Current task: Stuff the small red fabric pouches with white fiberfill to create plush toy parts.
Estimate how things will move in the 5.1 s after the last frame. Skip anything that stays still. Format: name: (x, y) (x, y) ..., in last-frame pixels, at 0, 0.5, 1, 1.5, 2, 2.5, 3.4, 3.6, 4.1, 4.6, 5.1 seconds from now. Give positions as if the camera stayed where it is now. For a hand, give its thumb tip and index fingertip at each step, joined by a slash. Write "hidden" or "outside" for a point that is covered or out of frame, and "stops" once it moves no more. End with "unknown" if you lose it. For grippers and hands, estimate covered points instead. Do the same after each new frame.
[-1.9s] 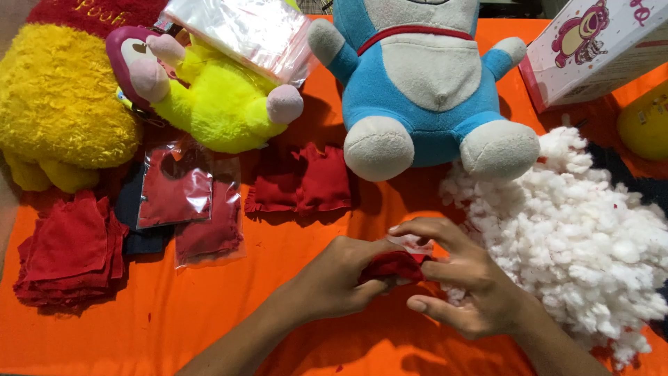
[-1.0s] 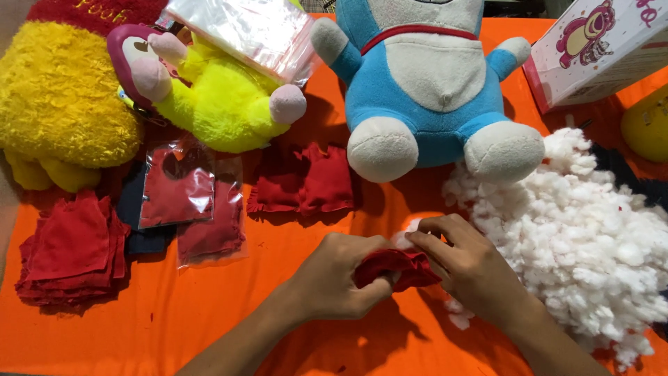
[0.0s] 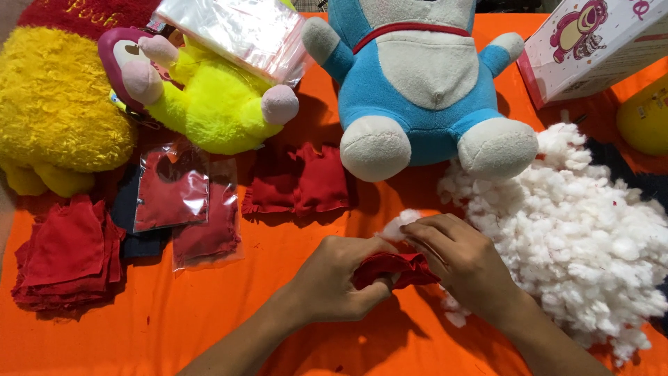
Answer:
small red fabric pouch: (396, 268) (396, 268) (396, 268) (396, 267) (393, 267) (393, 266) (397, 270) (398, 270) (399, 254) (402, 260) (397, 264)
small tuft of white fiberfill: (401, 225) (399, 227) (393, 228) (395, 228) (400, 227) (396, 221) (389, 216) (391, 219) stops
left hand: (387, 281)/(399, 267) (387, 281)/(394, 270) (386, 280)/(398, 267) (388, 282)/(394, 270) (383, 280)/(396, 263) (383, 280)/(399, 261) (392, 279)/(406, 266) (396, 278)/(406, 266) (403, 268)/(406, 247) (403, 279)/(409, 250) (397, 277)/(408, 256)
right hand: (413, 244)/(408, 228) (416, 251)/(405, 235) (412, 255)/(410, 237) (408, 258)/(411, 256) (423, 263)/(407, 242) (424, 239)/(417, 217) (436, 236)/(422, 229) (440, 237)/(425, 228) (438, 252)/(446, 231) (427, 258)/(425, 238) (408, 281)/(410, 272)

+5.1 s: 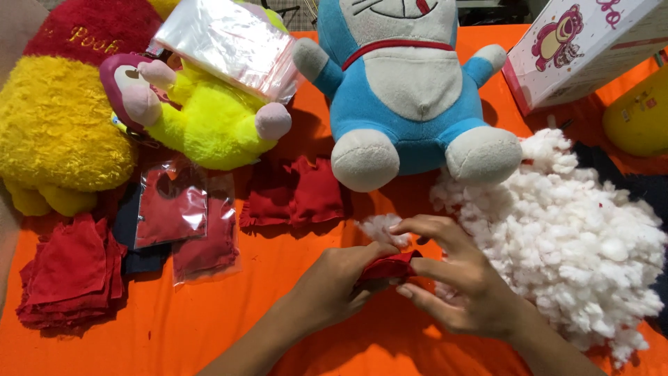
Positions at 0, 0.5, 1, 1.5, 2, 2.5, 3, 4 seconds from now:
small red fabric pouch: (389, 267) (396, 276) (394, 270) (391, 267) (385, 265) (384, 251) (384, 247) (394, 257)
left hand: (390, 281)/(400, 259) (412, 295)/(406, 274) (404, 299)/(397, 259) (400, 288)/(403, 250) (387, 278)/(404, 251) (382, 266)/(397, 237) (387, 255)/(390, 233) (395, 271)/(402, 252)
right hand: (400, 284)/(402, 275) (401, 310)/(393, 298) (412, 281)/(411, 274) (412, 271)/(414, 273) (415, 270)/(413, 268) (433, 261)/(436, 229) (413, 259)/(409, 258) (412, 259)/(402, 233)

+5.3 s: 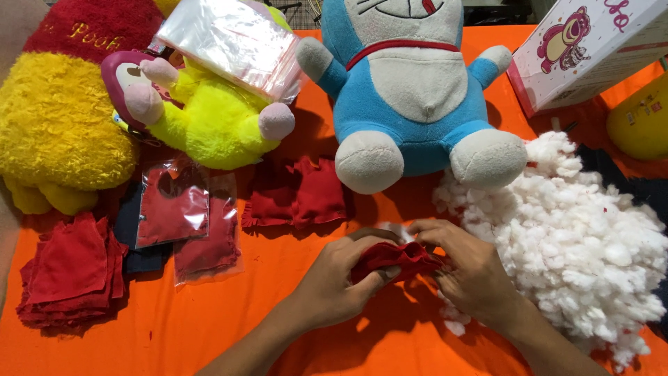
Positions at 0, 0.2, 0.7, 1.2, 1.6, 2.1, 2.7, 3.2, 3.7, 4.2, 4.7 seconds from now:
small red fabric pouch: (396, 259) (398, 260) (398, 252) (396, 263) (396, 261) (393, 254) (396, 262) (397, 260) (402, 267) (399, 270) (388, 275)
small tuft of white fiberfill: (395, 230) (394, 227) (394, 227) (394, 227) (394, 227) (394, 227) (394, 227) (394, 227) (394, 227) (409, 221) (408, 226)
left hand: (395, 271)/(401, 250) (398, 272)/(405, 249) (393, 264)/(404, 234) (399, 277)/(407, 262) (392, 272)/(411, 226) (394, 266)/(403, 238) (398, 271)/(404, 248) (399, 273)/(408, 248) (400, 274)/(419, 238) (397, 282)/(413, 262) (406, 275)/(413, 246)
right hand: (417, 259)/(415, 243) (418, 258)/(409, 235) (424, 256)/(415, 240) (430, 252)/(420, 243) (451, 232)/(439, 217) (427, 245)/(432, 237) (422, 253)/(417, 235) (424, 253)/(418, 238) (413, 261)/(410, 233) (440, 227)/(433, 221) (435, 238)/(433, 223)

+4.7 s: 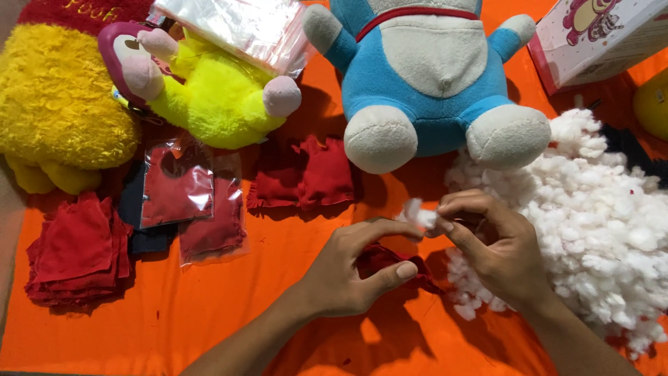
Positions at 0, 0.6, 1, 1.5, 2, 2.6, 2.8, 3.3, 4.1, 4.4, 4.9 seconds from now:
small tuft of white fiberfill: (419, 216) (415, 211) (409, 211) (402, 215) stops
left hand: (414, 266)/(421, 236) (410, 262)/(408, 242) (409, 260)/(408, 246) (412, 266)/(413, 244) (415, 269)/(414, 245) (413, 265)/(414, 244) (414, 266)/(415, 243) (412, 265)/(415, 242) (415, 273)/(421, 245) (411, 264)/(415, 234) (409, 261)/(413, 235)
right hand: (444, 227)/(442, 212) (442, 219)/(426, 194) (430, 242)/(412, 211) (420, 240)/(413, 209) (421, 233)/(419, 214) (419, 239)/(418, 222) (419, 238)/(417, 224) (431, 258)/(409, 212) (418, 242)/(416, 235) (421, 238)/(411, 212) (439, 224)/(436, 207)

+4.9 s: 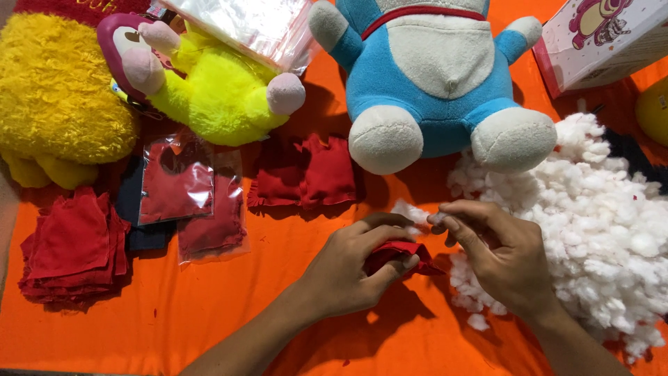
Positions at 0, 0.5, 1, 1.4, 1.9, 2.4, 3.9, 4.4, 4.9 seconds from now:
small red fabric pouch: (402, 256) (397, 250) (403, 249) (404, 248) (405, 241) (400, 246) (404, 255) stops
left hand: (415, 263)/(419, 236) (404, 247)/(407, 229) (414, 267)/(413, 229) (420, 276)/(416, 225) (411, 259)/(408, 231) (412, 269)/(416, 231) (404, 266)/(414, 245) (408, 271)/(420, 245) (397, 266)/(415, 246)
right hand: (445, 226)/(442, 208) (441, 231)/(445, 218) (444, 231)/(440, 216) (447, 233)/(438, 217) (448, 233)/(443, 222) (430, 254)/(420, 244) (417, 271)/(407, 257) (432, 263)/(421, 244) (426, 264)/(422, 257)

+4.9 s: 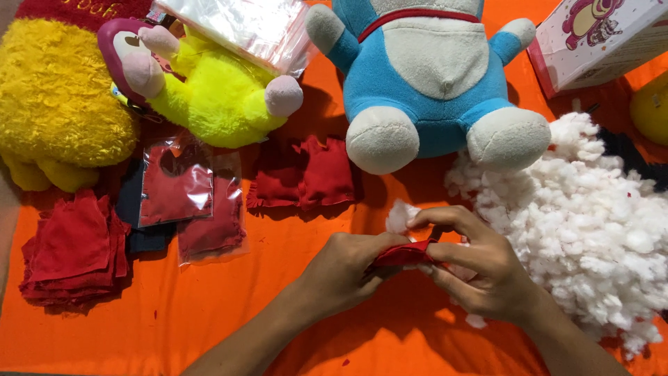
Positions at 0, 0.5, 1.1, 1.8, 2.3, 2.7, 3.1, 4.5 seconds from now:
right hand: (425, 264)/(420, 257) (429, 266)/(408, 262) (429, 279)/(397, 257) (429, 274)/(426, 267) (426, 263)/(425, 265) (421, 267)/(421, 264) (419, 265)/(421, 264) (421, 249)/(417, 222)

